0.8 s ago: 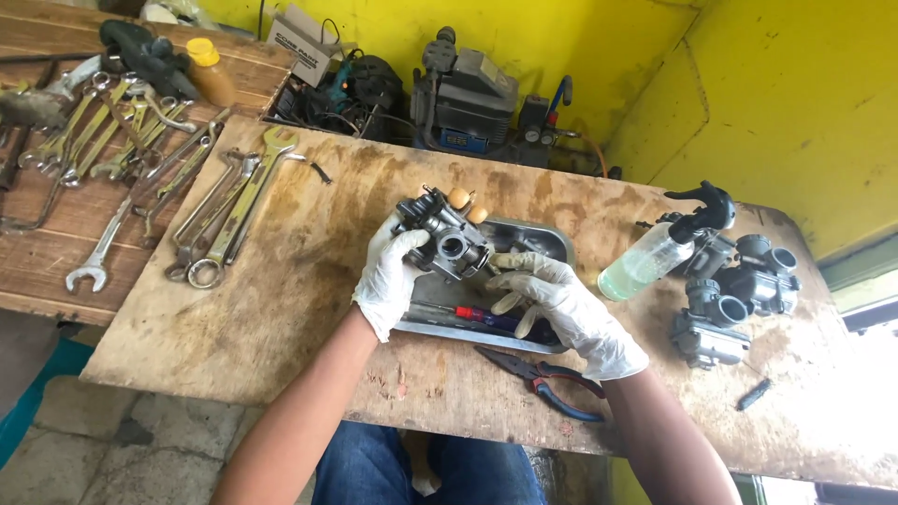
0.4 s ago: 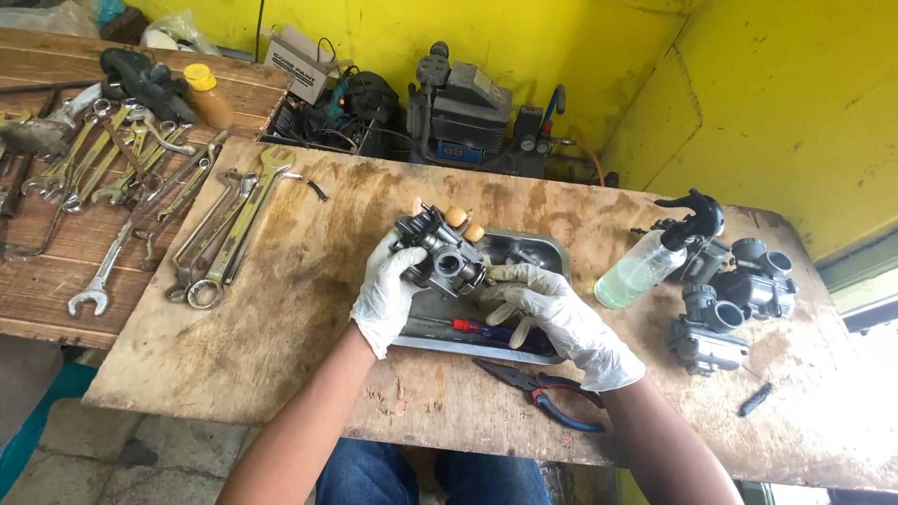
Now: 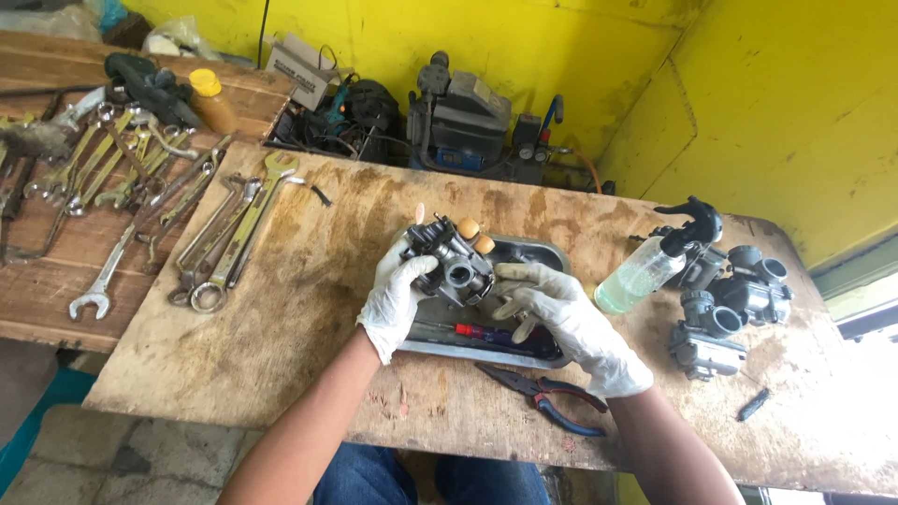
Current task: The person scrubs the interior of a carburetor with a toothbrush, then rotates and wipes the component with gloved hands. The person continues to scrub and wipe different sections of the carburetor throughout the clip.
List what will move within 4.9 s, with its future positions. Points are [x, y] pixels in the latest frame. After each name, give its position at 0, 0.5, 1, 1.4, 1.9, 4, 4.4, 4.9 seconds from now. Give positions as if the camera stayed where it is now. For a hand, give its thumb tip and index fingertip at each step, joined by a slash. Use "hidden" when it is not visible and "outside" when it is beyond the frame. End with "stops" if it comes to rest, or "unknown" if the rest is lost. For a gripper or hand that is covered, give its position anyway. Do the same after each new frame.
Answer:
metal carburetor with tan floats: [452, 261] [456, 266] [464, 272] [470, 285] [468, 289] [468, 272] stops
left hand: [453, 248]/[449, 213] [449, 255]/[444, 228] [454, 269]/[449, 231] [467, 294]/[456, 239] [465, 289]/[455, 240] [456, 251]/[452, 239] [455, 251]/[451, 243] [452, 253]/[443, 243]

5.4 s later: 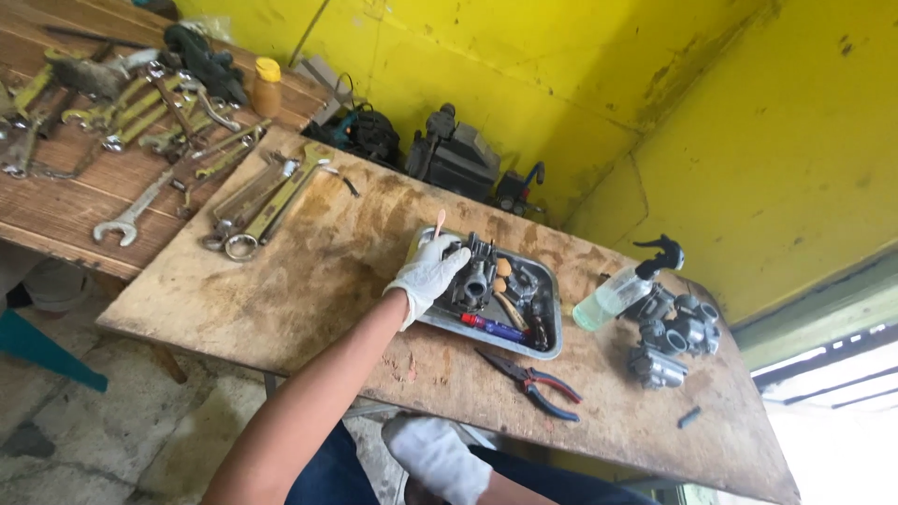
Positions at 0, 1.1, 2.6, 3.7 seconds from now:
left hand: [471, 255]/[463, 245] [464, 255]/[461, 245] [449, 249]/[444, 238] [447, 261]/[458, 245]

